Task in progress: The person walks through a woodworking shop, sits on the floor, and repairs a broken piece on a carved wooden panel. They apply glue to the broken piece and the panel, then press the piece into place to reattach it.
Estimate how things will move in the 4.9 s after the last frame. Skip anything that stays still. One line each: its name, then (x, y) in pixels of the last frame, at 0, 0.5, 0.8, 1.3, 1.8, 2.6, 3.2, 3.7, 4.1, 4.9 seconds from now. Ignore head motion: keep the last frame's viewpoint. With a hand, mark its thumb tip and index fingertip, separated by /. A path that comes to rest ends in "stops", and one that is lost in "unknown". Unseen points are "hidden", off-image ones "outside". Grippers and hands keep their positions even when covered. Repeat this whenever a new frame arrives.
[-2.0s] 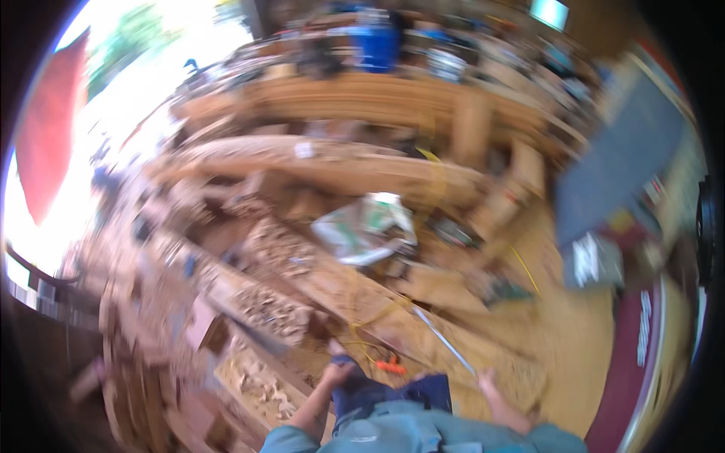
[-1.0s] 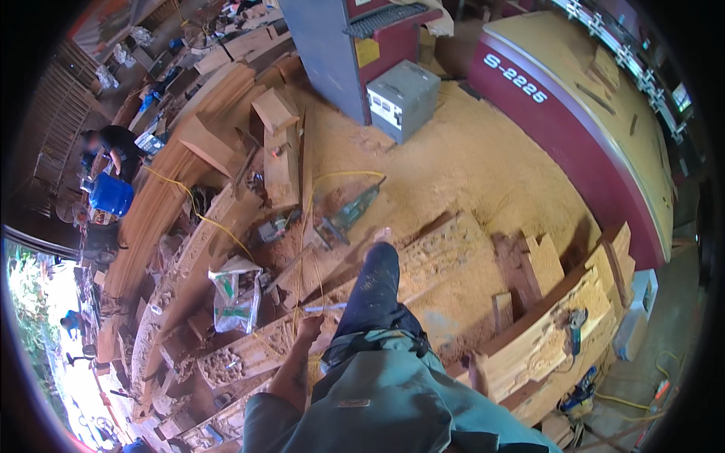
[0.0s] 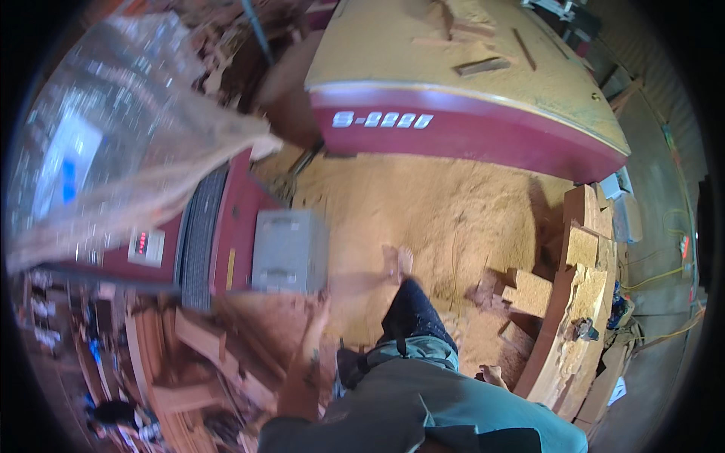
dark flat wooden stick: (483, 67) (483, 67) (483, 67) (493, 74) (436, 66) (447, 49) (520, 79) (517, 70) (489, 48) (520, 81)
left hand: (327, 297)/(323, 296) (320, 231)/(324, 242) (316, 174)/(316, 184) (306, 154)/(310, 164) (303, 156)/(304, 166) (313, 125)/(311, 136) (343, 141)/(345, 151) (358, 107)/(358, 116) (367, 104)/(364, 114) (356, 133)/(357, 146)
right hand: (480, 365)/(480, 368) (491, 157)/(492, 160) (468, 104)/(476, 111) (480, 81)/(495, 86) (428, 91)/(439, 100) (442, 85)/(451, 86) (514, 103)/(520, 113) (509, 100)/(515, 109) (477, 89)/(484, 95) (514, 95)/(531, 104)

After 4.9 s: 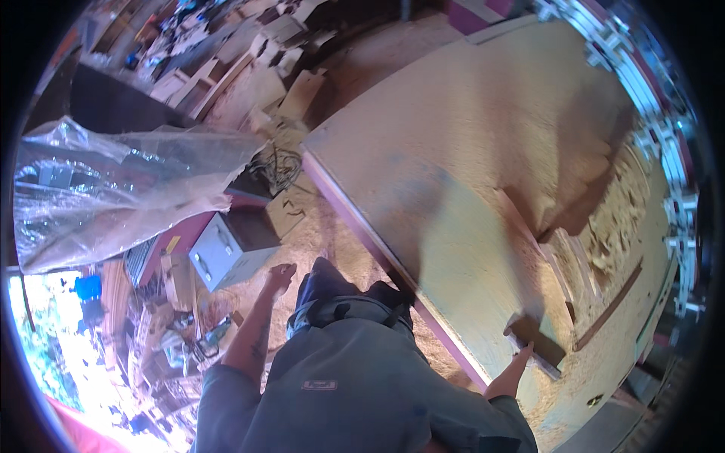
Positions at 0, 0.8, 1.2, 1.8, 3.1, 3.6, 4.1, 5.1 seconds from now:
dark flat wooden stick: (534, 354) (480, 285) hidden hidden hidden hidden hidden hidden
left hand: (293, 267)/(293, 270) (229, 210)/(232, 209) (231, 147)/(235, 148) (212, 89)/(213, 96) (173, 72)/(174, 78) (199, 67)/(202, 72) (181, 39)/(183, 41) (191, 15)/(192, 17)
right hand: (532, 336)/(534, 354) (386, 157)/(418, 160) (417, 144)/(442, 147) (359, 64)/(376, 68) (274, 33)/(276, 39) (251, 3)/(254, 5) (237, 9)/(239, 10) outside

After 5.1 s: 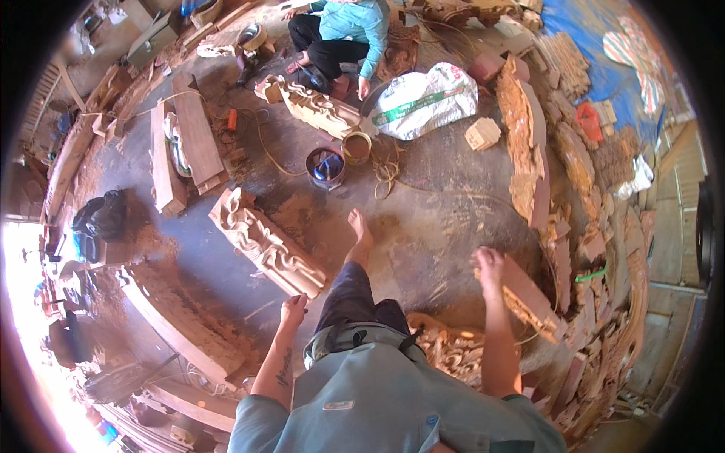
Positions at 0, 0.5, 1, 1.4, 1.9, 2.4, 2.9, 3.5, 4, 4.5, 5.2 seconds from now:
small broken wood fragment: hidden hidden hidden (365, 113) (368, 134) (362, 137) (361, 135) (362, 136) (366, 138) (363, 136) hidden
left hand: (305, 295)/(305, 299) (324, 177)/(323, 187) (375, 136)/(372, 145) (391, 153)/(393, 161) (363, 136)/(368, 137) (361, 139)/(366, 139) (355, 140)/(362, 136) (360, 138)/(362, 140) (367, 138)/(367, 141) (363, 139)/(365, 141) (332, 109)/(327, 109)
right hand: (478, 252)/(479, 249) (427, 146)/(427, 150) (387, 110)/(389, 117) (364, 109)/(362, 111) (366, 130)/(365, 134) (362, 134)/(363, 137) (361, 130)/(358, 132) (363, 134)/(363, 137) (366, 134)/(366, 137) (361, 132)/(362, 135) (347, 106)/(346, 106)

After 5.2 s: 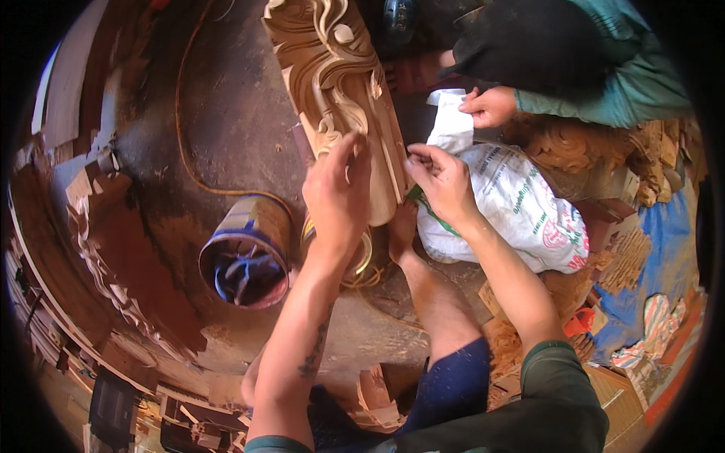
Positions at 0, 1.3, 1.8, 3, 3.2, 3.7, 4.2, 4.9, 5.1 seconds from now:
left hand: (365, 153)/(354, 136) (363, 102)/(358, 92) (360, 96)/(351, 87) (362, 98)/(352, 101) (361, 96)/(352, 97) (361, 95)/(354, 97) (365, 96)/(355, 98) (366, 97)/(353, 100) (369, 92)/(359, 92)
right hand: (410, 165)/(411, 152) (366, 117)/(374, 94) (361, 124)/(367, 104) (361, 125)/(377, 90) (367, 126)/(374, 92) (366, 125)/(375, 97) (364, 126)/(380, 88) stops

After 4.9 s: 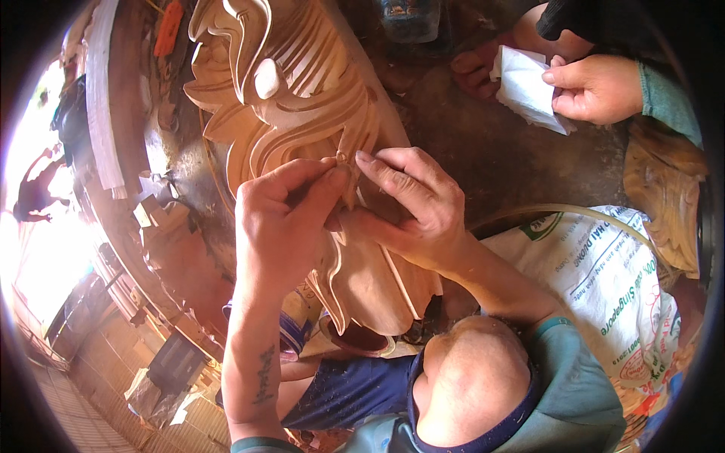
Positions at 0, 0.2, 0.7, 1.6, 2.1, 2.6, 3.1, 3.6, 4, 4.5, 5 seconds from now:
small broken wood fragment: (342, 160) (346, 156) (340, 162) (383, 276) (396, 295) (385, 322) (377, 342) (371, 356) (361, 355) (329, 326) (320, 326)
left hand: (340, 174)/(336, 172) (340, 167)/(338, 160) (356, 184)/(342, 166) (370, 293)/(391, 249) (396, 304)/(392, 276) (412, 331)/(409, 317) (381, 356)/(385, 349) (366, 349)/(371, 341) (343, 345)/(349, 344) (317, 334)/(321, 307) (310, 332)/(315, 322)
right hand: (355, 215)/(360, 154) (354, 217)/(362, 150) (393, 186)/(395, 140) (396, 285)/(379, 248) (416, 302)/(405, 298) (436, 320)/(429, 320) (397, 365)/(398, 362) (377, 367)/(379, 359) (367, 353)/(370, 345) (321, 28)/(324, 40) (355, 14)/(358, 22)

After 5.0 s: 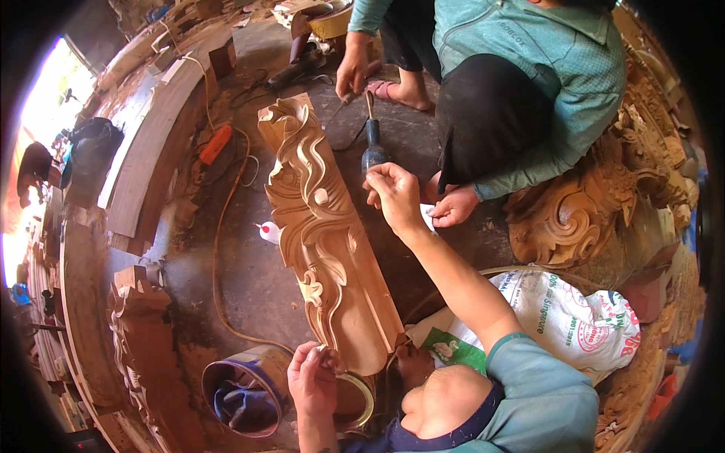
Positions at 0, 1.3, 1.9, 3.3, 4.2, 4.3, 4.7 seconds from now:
small broken wood fragment: (322, 349) (286, 334) (290, 331) (294, 334) (302, 329) stops
wooden-handled chisel: (349, 96) (324, 360) (335, 375) stops
left hand: (313, 354)/(317, 346) (279, 346)/(289, 331) (280, 344)/(287, 324) (299, 353)/(293, 337) (299, 344)/(299, 328) (299, 344)/(295, 329) (307, 348)/(297, 334)
right hand: (369, 174)/(367, 178) (308, 350)/(291, 330) (314, 361)/(300, 334) (314, 359)/(304, 345) (320, 342)/(309, 350) (317, 349)/(303, 346) (319, 348)/(313, 354)

